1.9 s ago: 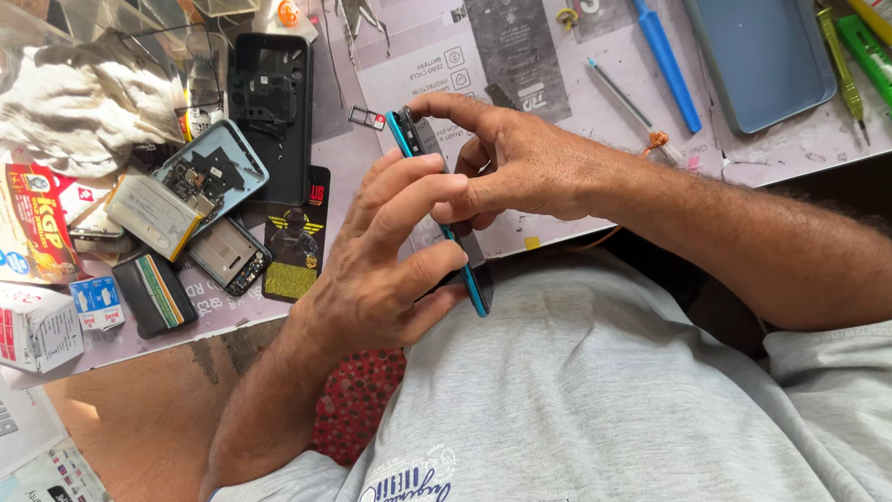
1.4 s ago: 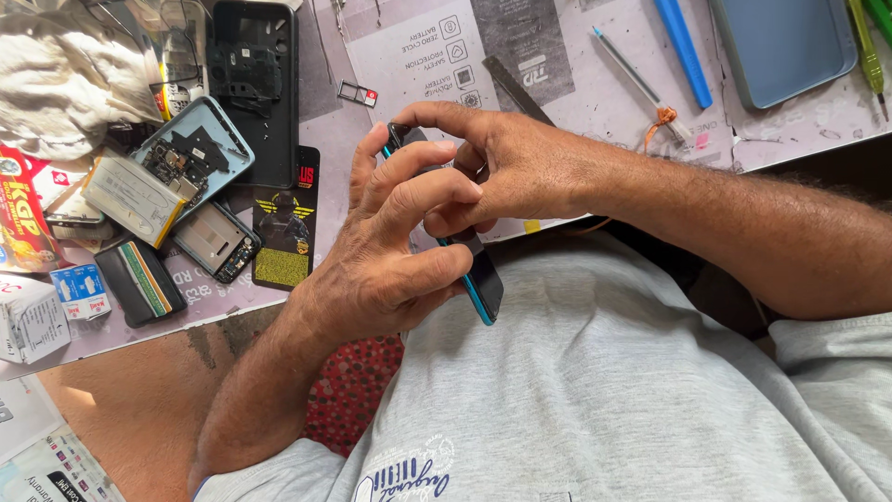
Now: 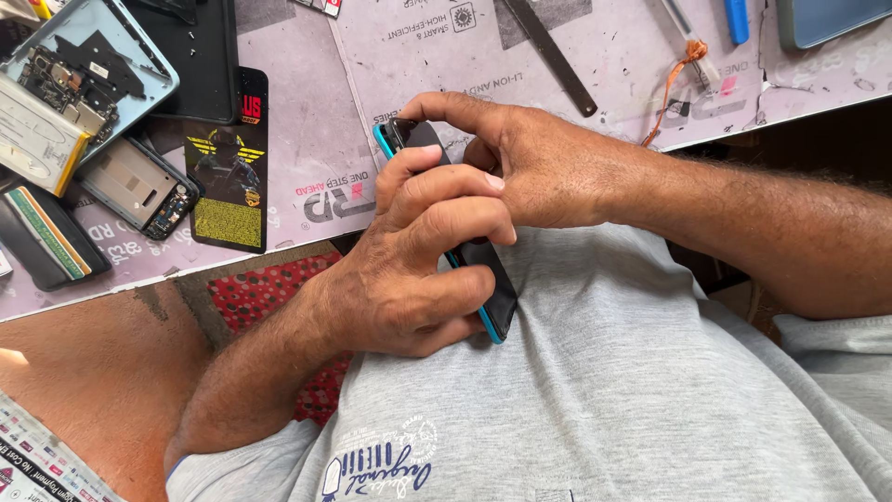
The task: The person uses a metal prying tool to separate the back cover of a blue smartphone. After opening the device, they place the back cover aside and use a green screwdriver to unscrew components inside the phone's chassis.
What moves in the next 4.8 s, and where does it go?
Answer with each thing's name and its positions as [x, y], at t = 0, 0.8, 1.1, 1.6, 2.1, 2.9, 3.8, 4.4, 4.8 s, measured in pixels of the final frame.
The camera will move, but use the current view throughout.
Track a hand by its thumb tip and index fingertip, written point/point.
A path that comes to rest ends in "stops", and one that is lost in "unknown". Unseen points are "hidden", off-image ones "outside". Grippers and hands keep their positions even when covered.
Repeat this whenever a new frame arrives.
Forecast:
smartphone body with battery: [457, 230] [462, 204] [457, 160] [467, 132] [495, 73] [526, 72] [556, 64] [577, 42] [588, 24]
teal phone back cover: [440, 237] [445, 216] [428, 198] [460, 170] [478, 84] [492, 76] [475, 52] [488, 27] outside
left hand: [492, 312]/[461, 303] [483, 289]/[485, 294] [494, 298]/[487, 308] [508, 235]/[511, 237] [492, 202]/[459, 35] [502, 180]/[482, 38] [445, 144]/[494, 40] [465, 90]/[500, 57] [395, 31]/outside
right hand: [445, 216]/[407, 107] [450, 194]/[402, 87] [456, 175]/[411, 74] [473, 141]/[429, 14] [504, 79]/outside [526, 83]/outside [576, 70]/outside [604, 52]/outside outside

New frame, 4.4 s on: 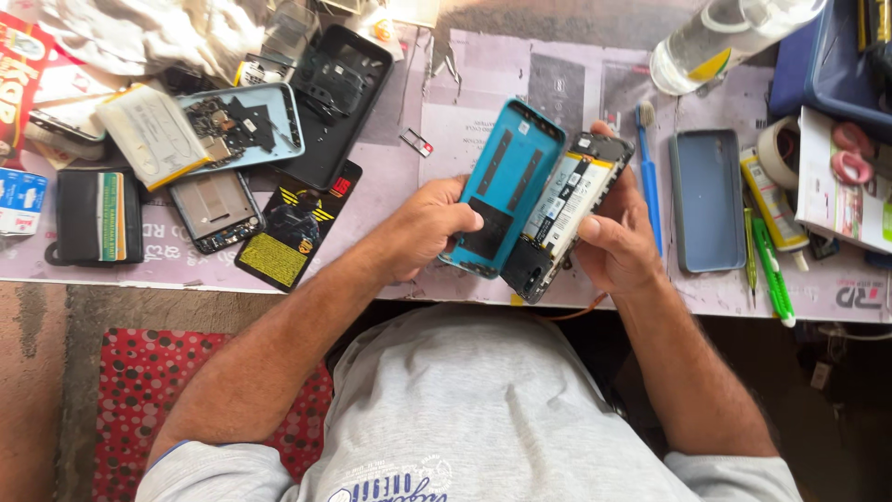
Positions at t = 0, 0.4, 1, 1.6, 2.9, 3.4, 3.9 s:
smartphone body with battery: [564, 213] [577, 204] [607, 204] [559, 182] [486, 224] [481, 216] [486, 223]
teal phone back cover: [505, 187] [488, 154] [490, 127] [486, 103] stops
flat metal prying blade: [552, 197] [552, 197] [552, 197] hidden [594, 168] [582, 165] [582, 165]
left hand: [479, 219]/[507, 207] [448, 166]/[479, 138] [467, 93]/[496, 90] [518, 142]/[510, 124] [477, 191]/[516, 197] [468, 263]/[422, 167] [463, 261]/[444, 172]
right hand: [585, 222]/[589, 124] [609, 195]/[555, 157] [647, 176]/[588, 161] [600, 152]/[554, 139] [599, 199]/[604, 179] [535, 279]/[541, 232] [521, 294]/[528, 257]

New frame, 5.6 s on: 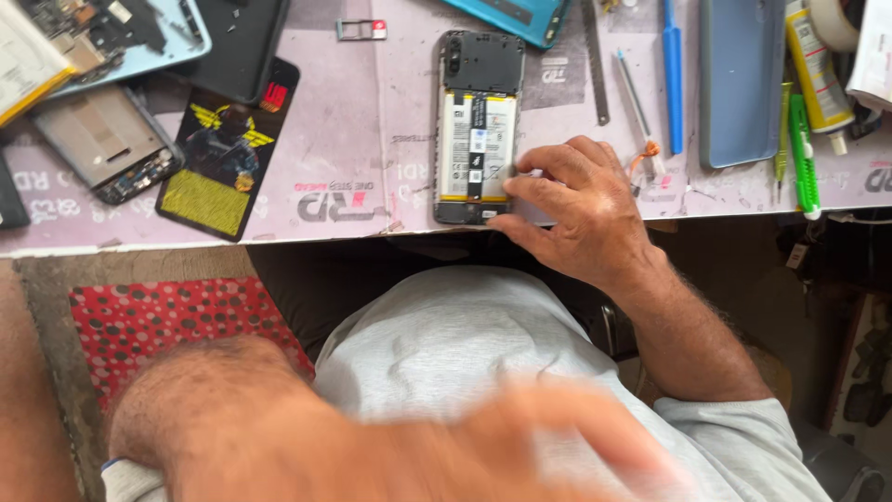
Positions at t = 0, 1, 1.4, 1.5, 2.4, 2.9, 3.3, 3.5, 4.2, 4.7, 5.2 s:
smartphone body with battery: [478, 128] [521, 102] [527, 95] [527, 96] [468, 217] stops
teal phone back cover: [509, 11] [509, 11] [509, 11] [509, 11] [509, 11] outside outside outside [273, 167] [203, 192] [388, 142]
yellow-green screwdriver: [782, 142] [782, 142] [782, 142] [782, 142] [803, 63] outside outside outside [401, 32] outside outside
SIM tray with red card: [361, 29] [361, 29] [361, 29] [361, 29] [361, 29] [361, 29] [361, 29] [361, 29] [361, 29] [378, 50] [477, 21]
left hand: outside [454, 175]/[429, 107] [436, 167]/[416, 105] [424, 169]/[406, 111] [441, 143]/[431, 130] [397, 26]/outside outside outside [258, 143]/[231, 109] [197, 175]/[161, 143] [379, 113]/[365, 83]
right hand: [498, 227]/[510, 188] [577, 142]/[581, 132] [771, 88]/[777, 74] [821, 95]/[838, 77] [779, 106]/[785, 130] outside outside outside [373, 47]/[368, 15] [388, 52]/[383, 35] [482, 41]/[481, 13]

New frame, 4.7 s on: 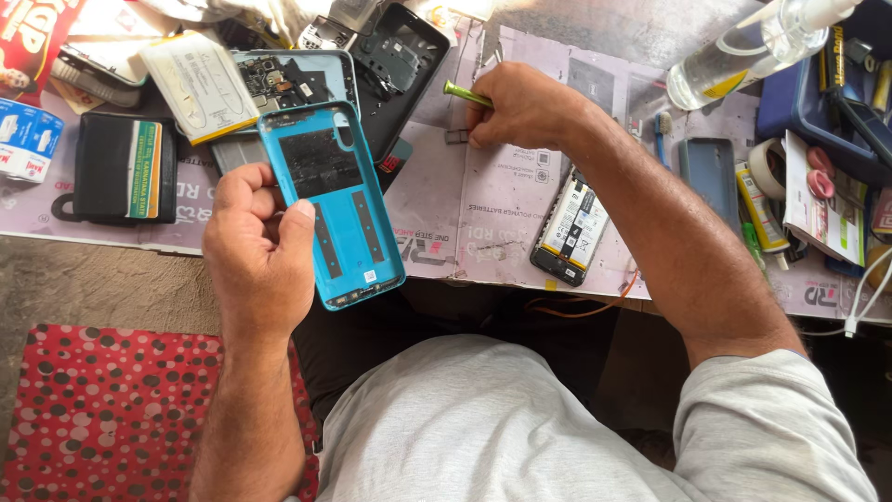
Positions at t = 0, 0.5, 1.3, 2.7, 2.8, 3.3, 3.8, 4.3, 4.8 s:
smartphone body with battery: [574, 223] [574, 223] [574, 223] [580, 164] [579, 168] [569, 168] [568, 170] [579, 165] [586, 172]
teal phone back cover: [332, 205] [462, 199] [470, 177] [445, 140] stops
yellow-green screwdriver: [471, 96] [584, 87] [490, 109] [635, 123] [638, 119] [635, 124] [623, 140] stops
SIM tray with red card: [461, 137] [539, 128] [469, 150] [450, 110] stops
left hand: [305, 201]/[285, 172] [446, 183]/[438, 160] [487, 260]/[465, 208] [503, 300]/[502, 265] [505, 303]/[504, 270] [512, 308]/[519, 261] [512, 309]/[518, 260] [503, 307]/[517, 261] [501, 303]/[517, 259]
right hand: [462, 141]/[460, 129] [534, 143]/[535, 126] [477, 140]/[479, 129] [609, 145]/[648, 111] [612, 147]/[661, 105] [615, 158]/[672, 122] [604, 166]/[636, 129] [580, 163]/[612, 130] [592, 159]/[631, 129]

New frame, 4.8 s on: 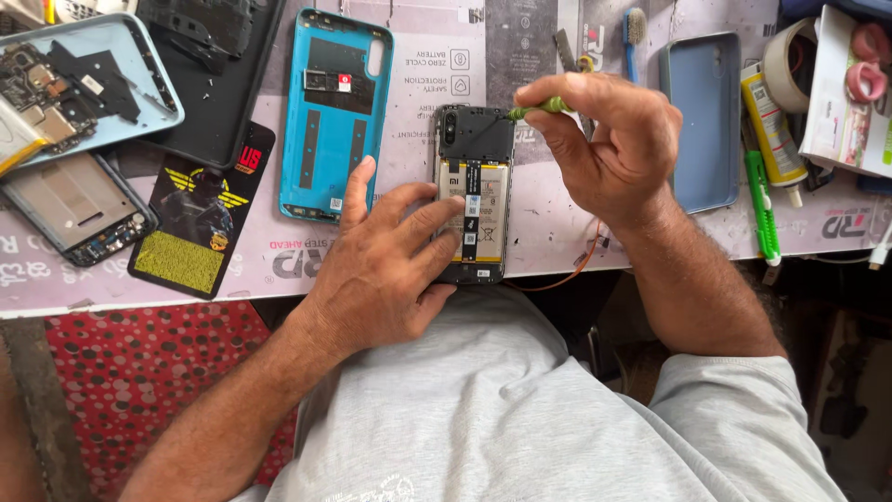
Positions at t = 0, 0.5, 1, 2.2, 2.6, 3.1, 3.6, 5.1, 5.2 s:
yellow-green screwdriver: [539, 107] [548, 90] [547, 88] [537, 104] [518, 113] [514, 115] [522, 114] stops
left hand: [445, 294]/[455, 245] [446, 289]/[449, 242] [452, 295]/[458, 210] [441, 295]/[458, 202] stops
right hand: [529, 118]/[568, 81] [539, 98]/[586, 67] [535, 95]/[582, 59] [532, 121]/[568, 82] [520, 118]/[541, 100] [512, 129]/[527, 103] [526, 127]/[538, 98] [528, 120]/[537, 92] [529, 118]/[535, 89]

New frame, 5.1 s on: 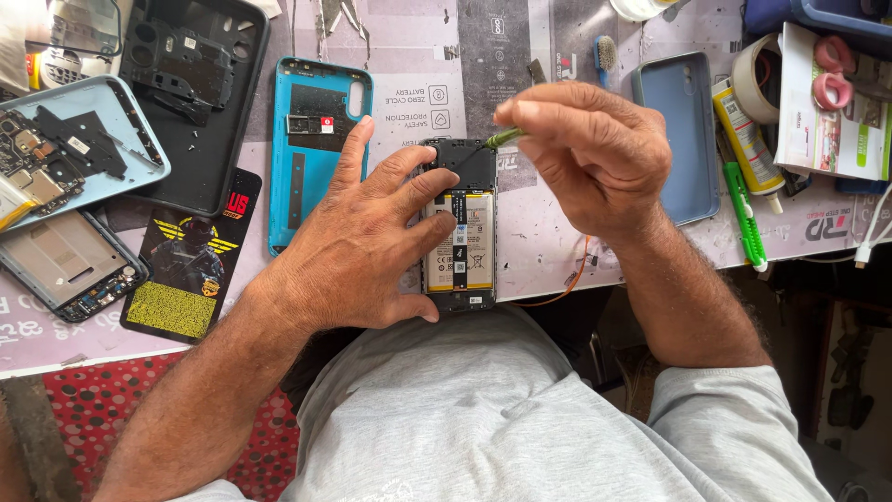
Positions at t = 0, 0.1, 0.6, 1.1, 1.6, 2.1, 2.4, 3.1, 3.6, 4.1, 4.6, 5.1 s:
yellow-green screwdriver: [506, 137] [502, 140] [501, 142] [502, 134] [500, 144] [502, 140] [508, 139] [537, 124] [569, 116] [547, 127] stops
left hand: [432, 323]/[445, 225] [432, 323]/[444, 226] [432, 324]/[445, 226] [433, 324]/[445, 228] [431, 324]/[447, 227] [432, 324]/[446, 228] [432, 323]/[445, 227] [477, 182]/[442, 148] [311, 182]/[319, 175] [441, 234]/[442, 175] stops
right hand: [510, 151]/[516, 125] [511, 149]/[515, 122] [512, 149]/[514, 132] [510, 144]/[512, 123] [507, 148]/[508, 123] [503, 154]/[509, 123] [505, 149]/[511, 112] [542, 134]/[572, 78] [573, 117]/[607, 71] [543, 131]/[576, 93] [545, 130]/[579, 99] [543, 135]/[581, 106]

